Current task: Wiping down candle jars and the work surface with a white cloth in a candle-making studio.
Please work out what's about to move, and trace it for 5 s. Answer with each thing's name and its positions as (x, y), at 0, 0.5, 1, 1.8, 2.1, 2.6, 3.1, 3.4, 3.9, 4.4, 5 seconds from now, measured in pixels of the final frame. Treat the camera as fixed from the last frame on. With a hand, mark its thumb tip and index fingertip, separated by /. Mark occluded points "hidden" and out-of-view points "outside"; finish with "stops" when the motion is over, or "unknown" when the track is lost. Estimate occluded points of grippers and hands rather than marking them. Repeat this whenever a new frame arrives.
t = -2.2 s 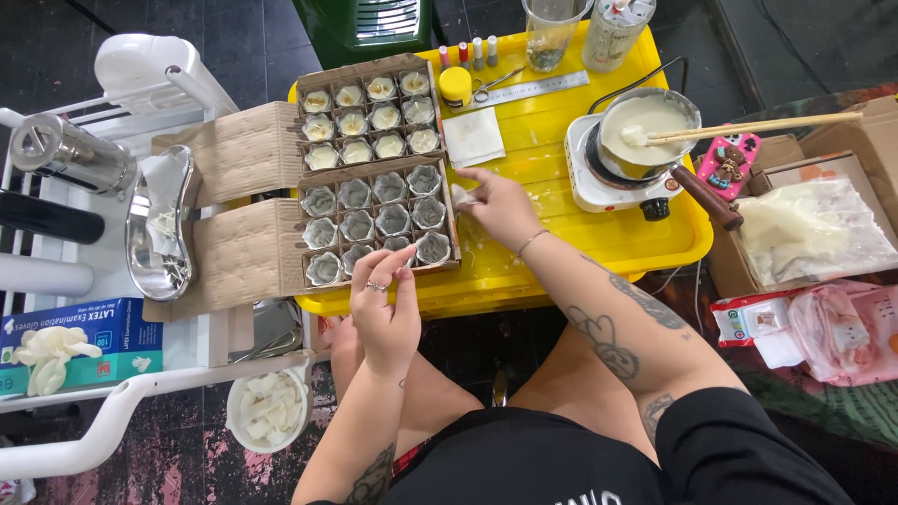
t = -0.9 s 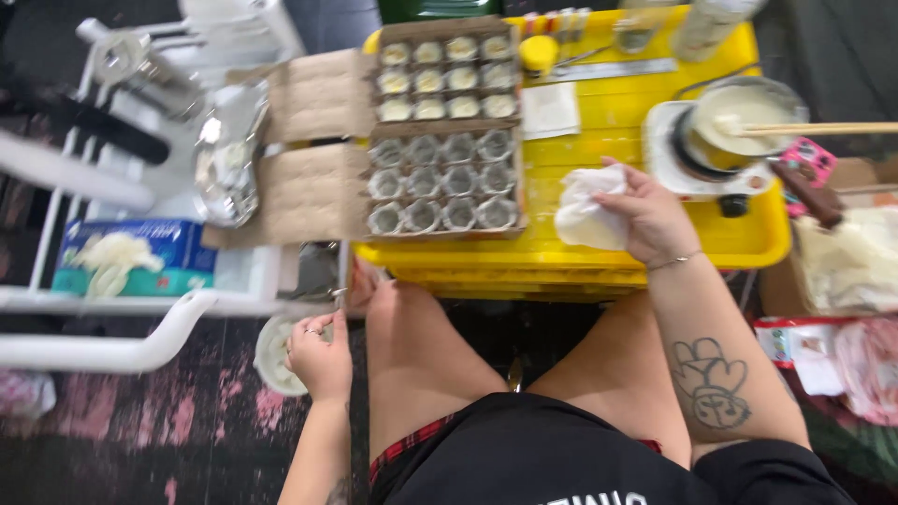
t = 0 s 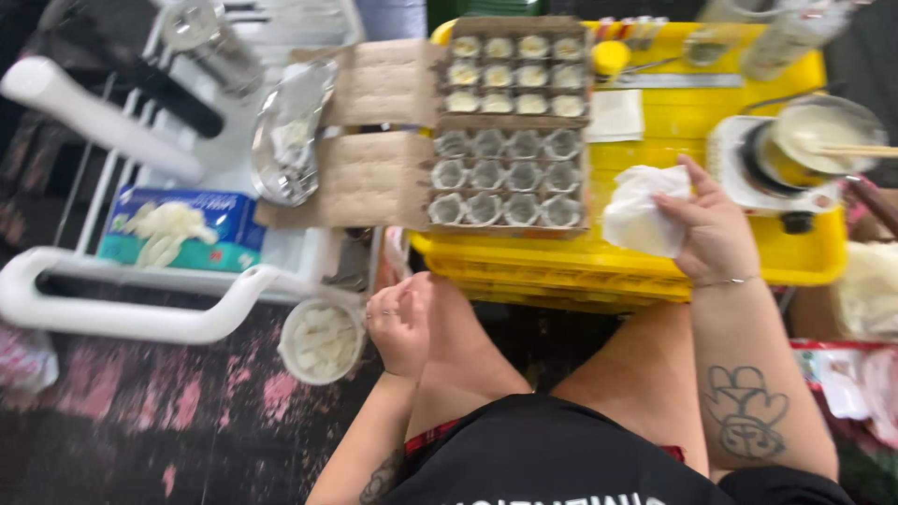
white cloth wipe: (645, 210) (661, 221) (647, 224) (636, 219) (647, 228) (643, 227) (673, 228) (684, 134) (672, 129) (610, 150) (601, 181)
left hand: (413, 292)/(408, 281) (628, 214)/(628, 189) (612, 201)/(627, 195) (600, 204)/(619, 191) (572, 189)/(607, 194) (610, 213)/(603, 179) (669, 252)/(650, 189) (603, 279)/(587, 227) (549, 298)/(541, 254) stops
right hand: (665, 198)/(680, 158) (677, 222)/(704, 155) (687, 237)/(686, 170) (684, 231)/(653, 207) (705, 229)/(673, 212) (677, 217)/(657, 199) (679, 219)/(667, 207) (693, 146)/(690, 139) (672, 152)/(706, 105) (619, 172)/(638, 125) (593, 205)/(582, 152)

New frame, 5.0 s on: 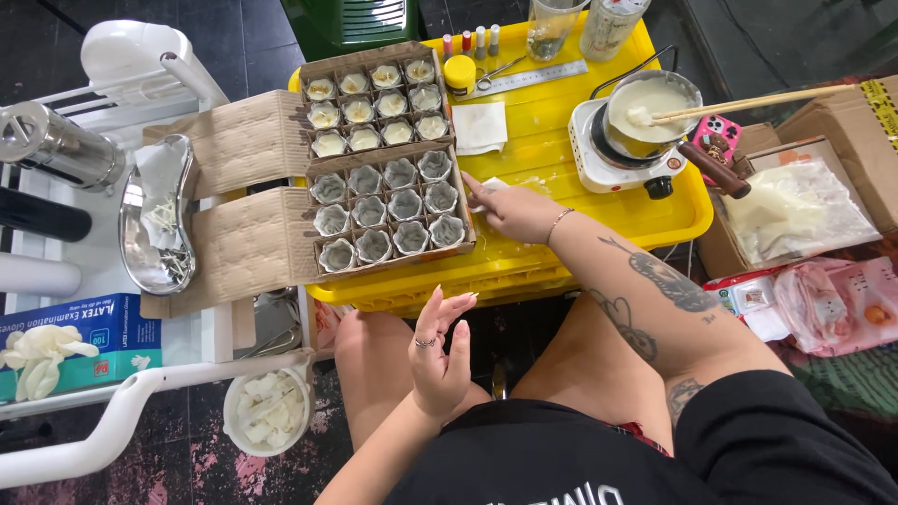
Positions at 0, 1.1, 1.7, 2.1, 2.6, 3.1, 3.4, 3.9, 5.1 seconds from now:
white cloth wipe: (491, 189) (520, 234) (546, 185) (577, 199) (559, 224) (517, 227) (520, 219) (543, 219) (561, 215)
left hand: (461, 327)/(439, 288) (463, 324)/(440, 286) (456, 326)/(431, 289) (453, 326)/(430, 291) (458, 324)/(441, 289) (459, 323)/(443, 289) (491, 283)/(496, 268) (505, 235)/(506, 237) (317, 359)/(313, 355)
right hand: (491, 214)/(465, 167) (535, 245)/(499, 203) (560, 180)/(548, 147) (587, 197)/(576, 183) (582, 247)/(559, 224) (540, 240)/(516, 235) (541, 233)/(517, 218) (565, 242)/(543, 217) (389, 368)/(376, 367)

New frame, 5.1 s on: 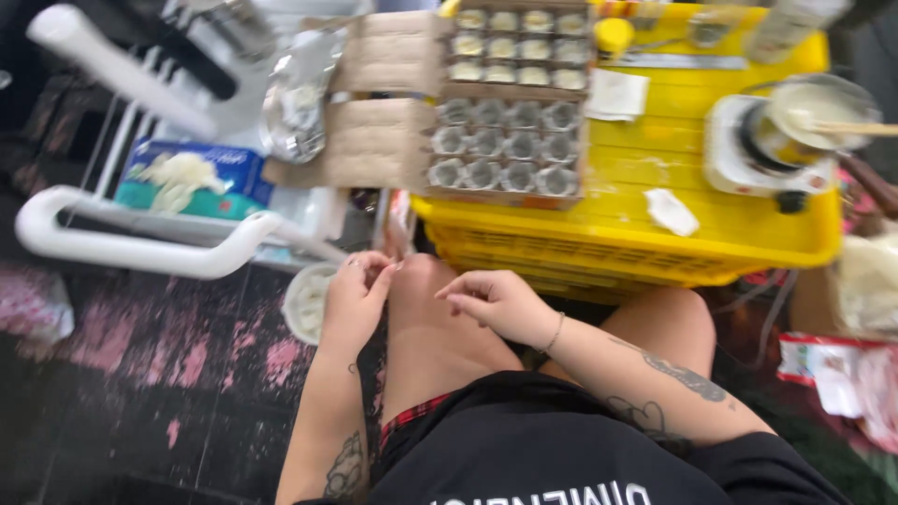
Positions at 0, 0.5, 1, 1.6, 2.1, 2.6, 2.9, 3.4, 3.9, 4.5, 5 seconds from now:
white cloth wipe: (671, 212) (671, 212) (656, 194) (663, 203) (640, 170) (655, 175) (650, 172) (604, 173) (641, 169) (592, 167) (584, 159)
left hand: (394, 267)/(390, 263) (328, 302)/(323, 294) (397, 279)/(395, 279) (547, 212)/(555, 201) (552, 230)/(563, 218) stops
right hand: (454, 297)/(442, 292) (430, 300)/(421, 293) (655, 205)/(658, 196) (607, 236)/(659, 199) (590, 188)/(633, 167) (608, 198)/(667, 172) (596, 188)/(650, 167) (587, 190)/(606, 172) (639, 184)/(634, 166) (601, 179)/(599, 159) (580, 170)/(576, 159)

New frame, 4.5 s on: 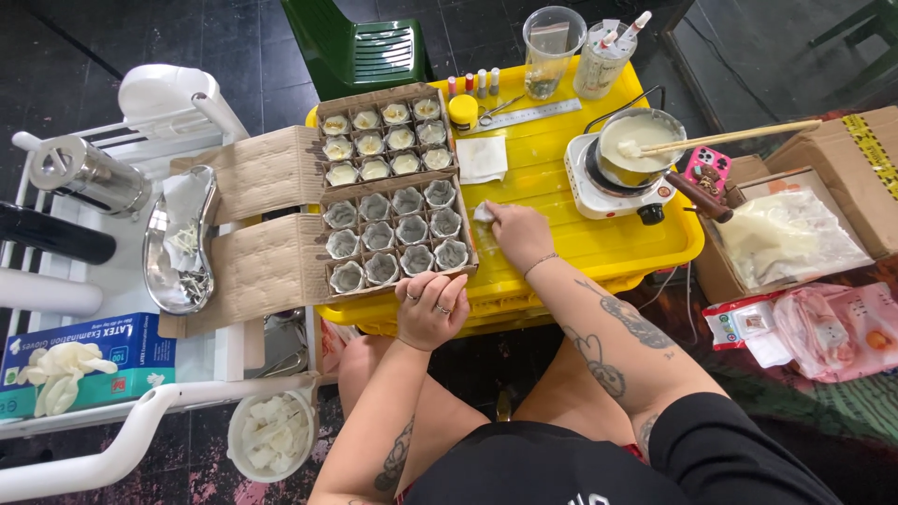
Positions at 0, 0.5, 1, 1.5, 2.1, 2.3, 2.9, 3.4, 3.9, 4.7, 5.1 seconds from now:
white cloth wipe: (484, 212) (474, 207) (485, 210) (538, 169) (527, 153) (525, 174) (535, 172) (499, 192) (479, 228) (497, 231) (484, 223)
right hand: (495, 222)/(487, 204) (474, 219)/(468, 210) (495, 219)/(484, 203) (547, 170)/(540, 154) (530, 161)/(531, 162) (533, 180)/(532, 183) (538, 185)/(539, 182) (512, 201)/(504, 179) (494, 236)/(473, 226) (511, 237)/(502, 227) (502, 223)/(480, 209)

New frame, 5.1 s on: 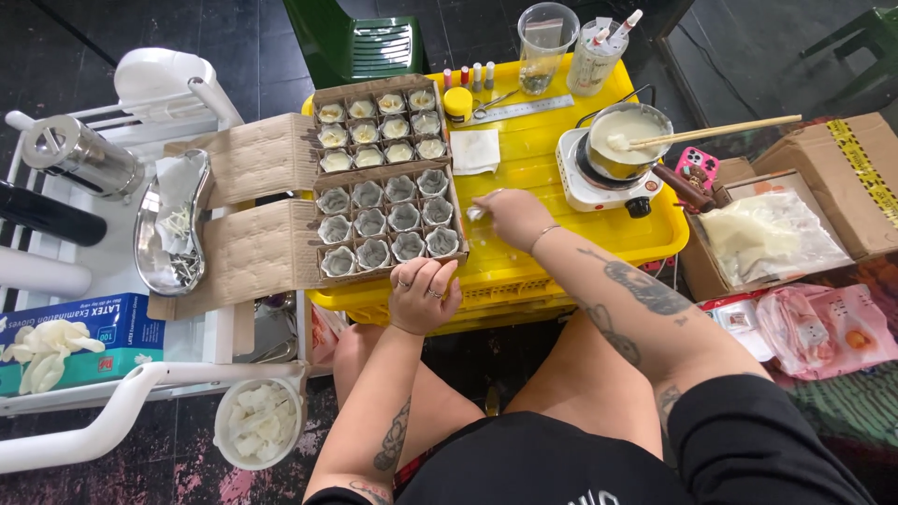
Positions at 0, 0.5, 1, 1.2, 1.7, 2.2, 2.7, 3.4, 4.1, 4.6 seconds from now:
white cloth wipe: (477, 212) (473, 220) (497, 223) (480, 215) (472, 221) (477, 227) (509, 209) (471, 235) (507, 225) (529, 218)
right hand: (496, 215)/(474, 200) (484, 233)/(482, 227) (506, 227)/(495, 218) (487, 221)/(472, 210) (484, 232)/(474, 227) (494, 242)/(491, 239) (520, 225)/(516, 220) (481, 252)/(477, 248) (510, 230)/(513, 230) (542, 221)/(526, 210)

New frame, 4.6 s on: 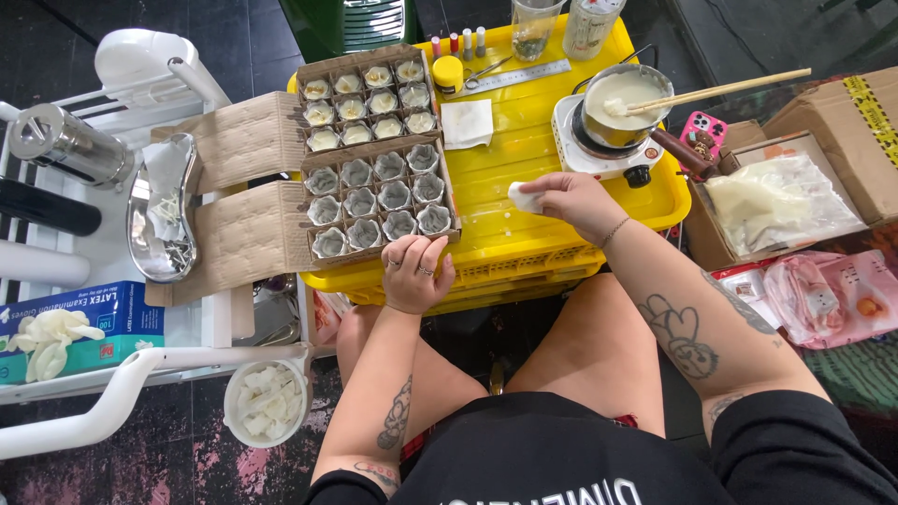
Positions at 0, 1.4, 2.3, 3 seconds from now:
white cloth wipe: (525, 198) (469, 210) (471, 213) (538, 179)
right hand: (538, 201)/(521, 190) (470, 220)/(464, 210) (485, 215)/(471, 216) (545, 171)/(538, 167)

